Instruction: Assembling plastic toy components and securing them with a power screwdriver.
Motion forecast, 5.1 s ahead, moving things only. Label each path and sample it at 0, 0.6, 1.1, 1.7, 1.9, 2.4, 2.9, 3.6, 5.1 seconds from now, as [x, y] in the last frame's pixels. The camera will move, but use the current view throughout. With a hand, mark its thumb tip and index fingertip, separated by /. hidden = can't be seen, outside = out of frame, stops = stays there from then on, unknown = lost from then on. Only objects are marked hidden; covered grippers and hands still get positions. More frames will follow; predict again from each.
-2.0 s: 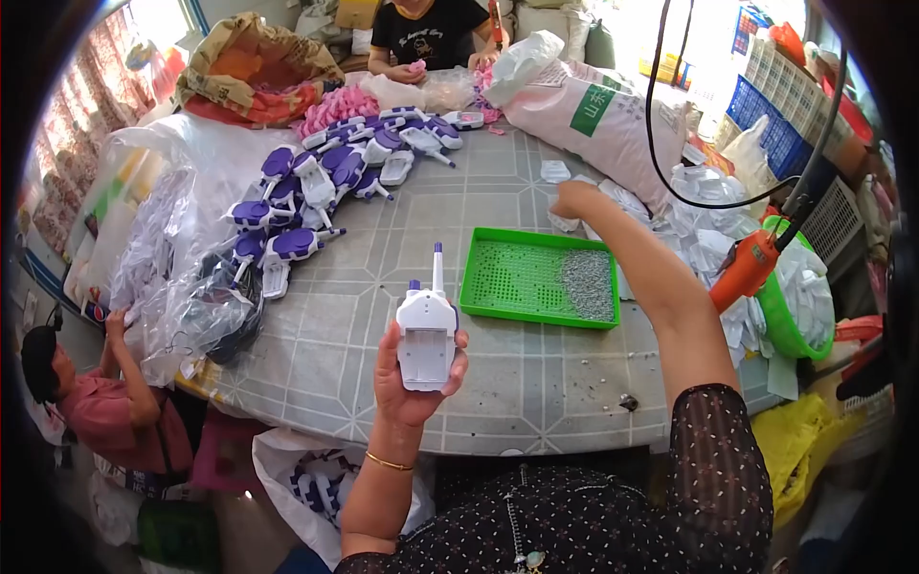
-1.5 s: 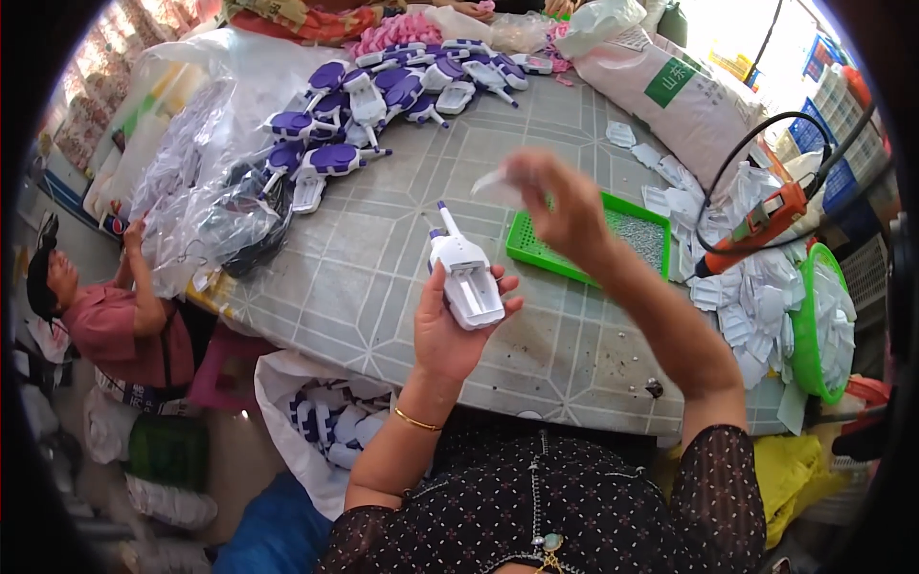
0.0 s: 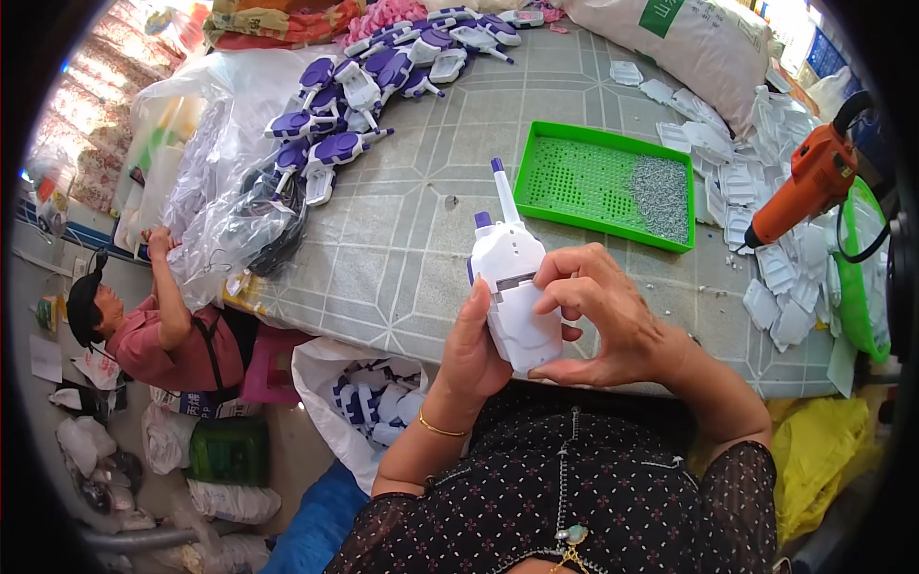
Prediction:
white and purple toy walkie-talkie: [513, 291] [516, 291] [511, 281] [543, 308] [547, 306] stops
white plastic battery cover: [527, 324] [528, 320] [538, 284] [566, 303] [570, 303] stops
orange power screwdriver: [801, 189] [801, 189] [801, 189] [801, 189] [804, 184] [729, 124] [693, 123] [702, 134] [724, 219]
left hand: [457, 274]/[535, 250] [480, 301]/[530, 268] [489, 302]/[502, 273] [568, 330]/[561, 279] stops
right hand: [544, 370]/[546, 308] [550, 364]/[539, 312] [559, 330]/[550, 263] [718, 300]/[738, 286] [750, 202]/[790, 172] [663, 141]/[673, 121] [631, 142]/[641, 133] [638, 144]/[646, 138] [606, 234]/[622, 214]

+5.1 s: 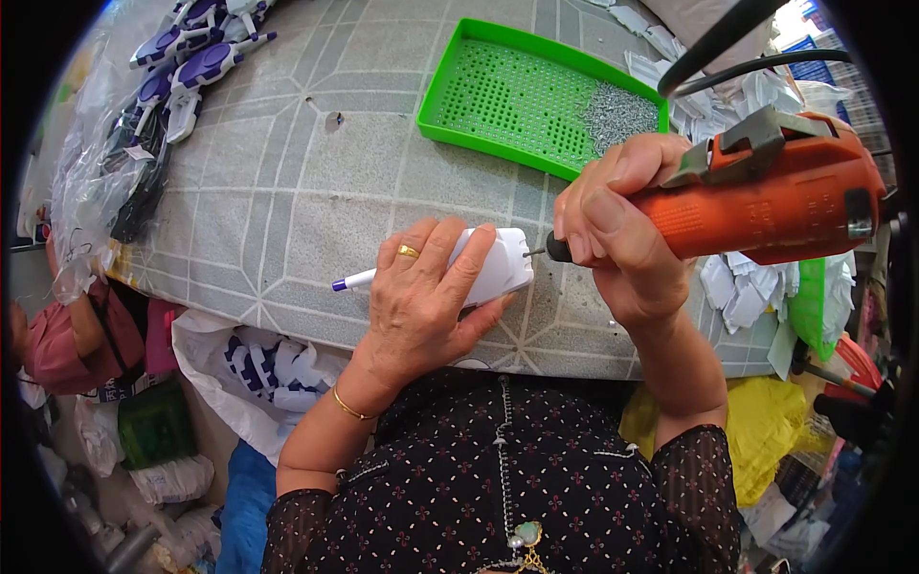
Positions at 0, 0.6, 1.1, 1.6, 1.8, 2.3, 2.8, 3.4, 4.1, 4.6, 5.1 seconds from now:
white and purple toy walkie-talkie: [471, 267] [472, 264] [395, 297] [290, 368] [311, 374] hidden hidden hidden hidden hidden hidden
white plastic battery cover: [500, 261] [502, 258] [431, 280] [300, 361] [327, 368] hidden hidden hidden hidden hidden hidden
orange power screwdriver: [732, 201] [742, 205] [791, 194] [807, 159] stops
white and purple toy walkie-talkie: [159, 46] [159, 46] [159, 46] [159, 46] [159, 46] [159, 46] [171, 44] [208, 2] [332, 272] [464, 278] [466, 283]
left hand: [494, 298]/[489, 230] [499, 296]/[494, 226] [445, 317]/[400, 248] [311, 366]/[276, 351] [332, 370]/[299, 352] [340, 366]/[317, 351] [334, 354]/[318, 341] [299, 359]/[284, 345] [283, 260]/[335, 213] [403, 244]/[475, 229] [405, 255]/[476, 222]
right hand: [579, 195]/[610, 168] [556, 211]/[597, 199] [711, 187]/[736, 136] [277, 161]/[238, 151] [195, 128]/[168, 129] [196, 93]/[169, 82] [167, 59]/[149, 59] [204, 4]/[211, 3] [377, 356]/[333, 309] [717, 216]/[725, 196] [675, 158]/[675, 142]

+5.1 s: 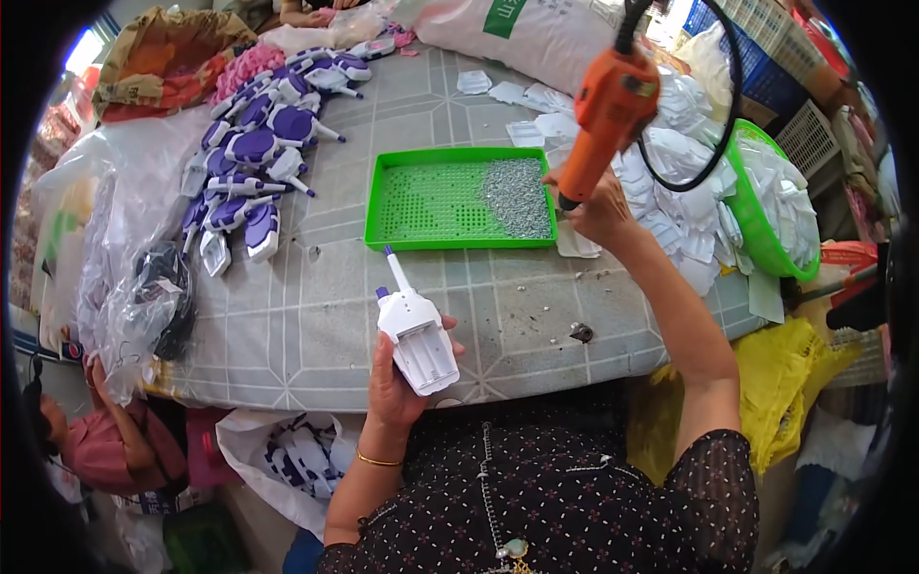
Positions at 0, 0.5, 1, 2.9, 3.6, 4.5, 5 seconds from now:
white plastic battery cover: [577, 241] [578, 244] [584, 251] [430, 356] [430, 359] [429, 368] [433, 358]
left hand: [373, 329]/[419, 298] [367, 328]/[419, 302] [370, 329]/[425, 304] [388, 333]/[417, 304] [384, 345]/[411, 304] [377, 352]/[416, 311] [395, 350]/[414, 303]
right hand: [563, 192]/[555, 180] [590, 243]/[583, 211] [598, 250]/[590, 224] [458, 382]/[428, 344] [460, 384]/[433, 348] [466, 392]/[422, 345] [463, 381]/[424, 342]

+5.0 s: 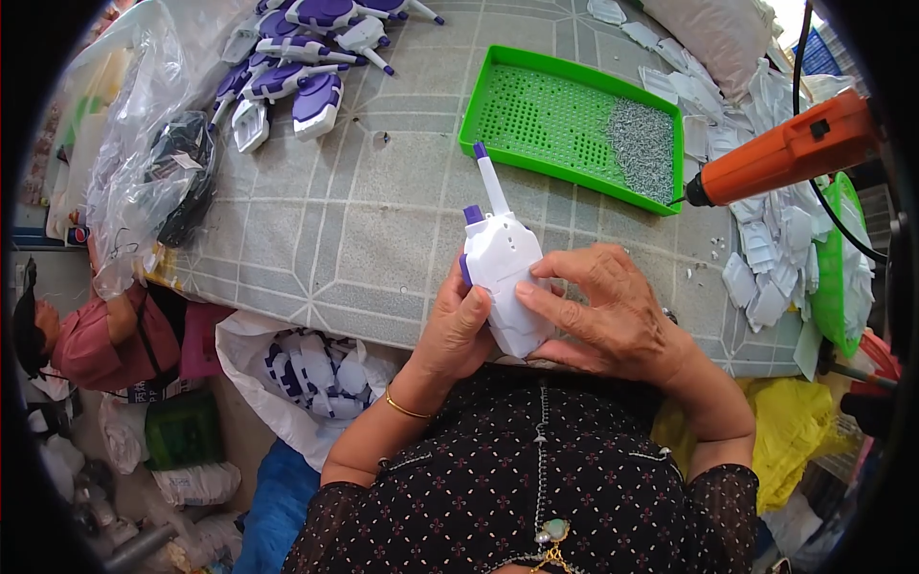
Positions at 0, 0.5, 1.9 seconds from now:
white and purple toy walkie-talkie: [507, 281] [511, 260] [505, 251]
white plastic battery cover: [518, 314] [534, 283] [541, 245]
left hand: [477, 295]/[499, 234] [503, 270]/[493, 215] [553, 286]/[517, 223]
right hand: [545, 350]/[522, 296] [565, 317]/[550, 268] [579, 265]/[579, 214]

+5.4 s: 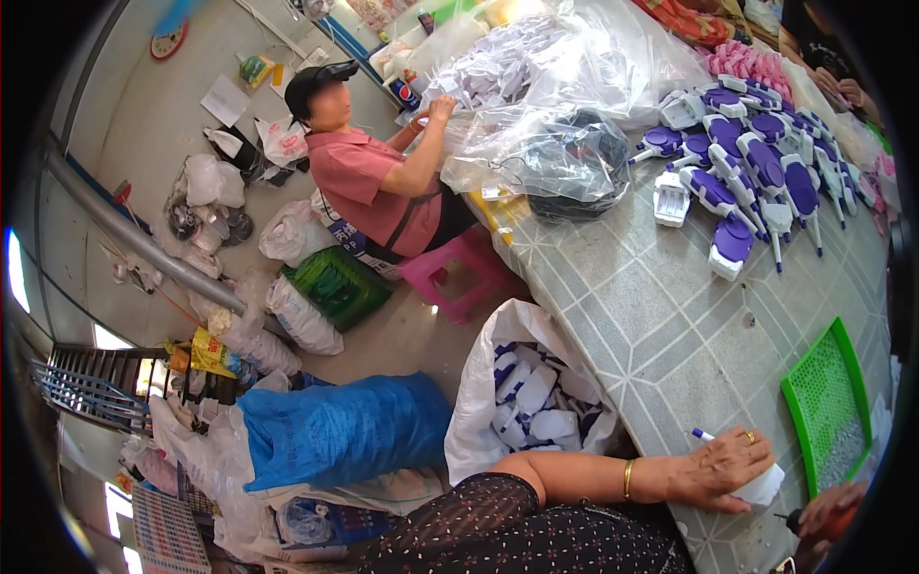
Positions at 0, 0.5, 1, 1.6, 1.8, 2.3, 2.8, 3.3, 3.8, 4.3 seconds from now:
left hand: [735, 512]/[769, 456] [737, 499]/[765, 456] [735, 496]/[767, 454] stops

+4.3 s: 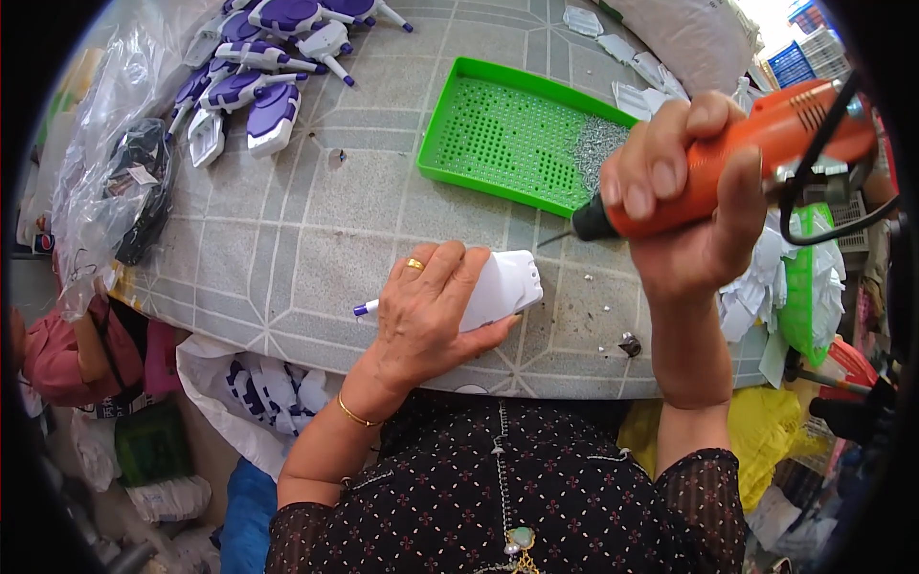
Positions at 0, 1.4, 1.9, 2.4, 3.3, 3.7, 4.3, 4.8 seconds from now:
orange power screwdriver: [725, 165] [693, 228] [714, 240] [782, 267] [818, 242] stops
white and purple toy walkie-talkie: [481, 290] [481, 291] [483, 288] [483, 291] [291, 399] hidden hidden hidden
white plastic battery cover: [510, 283] [509, 285] [511, 282] [514, 285] [305, 393] hidden hidden hidden
white and purple toy walkie-talkie: [271, 116] [271, 116] [271, 116] [271, 116] [268, 123] [311, 135] [331, 309] [414, 300]
left hand: [498, 313]/[484, 252] [501, 314]/[483, 252] [503, 309]/[486, 252] [518, 320]/[489, 257] [319, 400]/[288, 382] [270, 372]/[271, 345] [282, 302]/[330, 241] [349, 274]/[421, 248]
right hand: [767, 168]/[692, 121] [685, 238]/[648, 191] [646, 238]/[633, 218] [682, 233]/[666, 199] [271, 149]/[291, 83] [328, 121]/[335, 115] [528, 390]/[506, 368] [675, 185]/[685, 175]

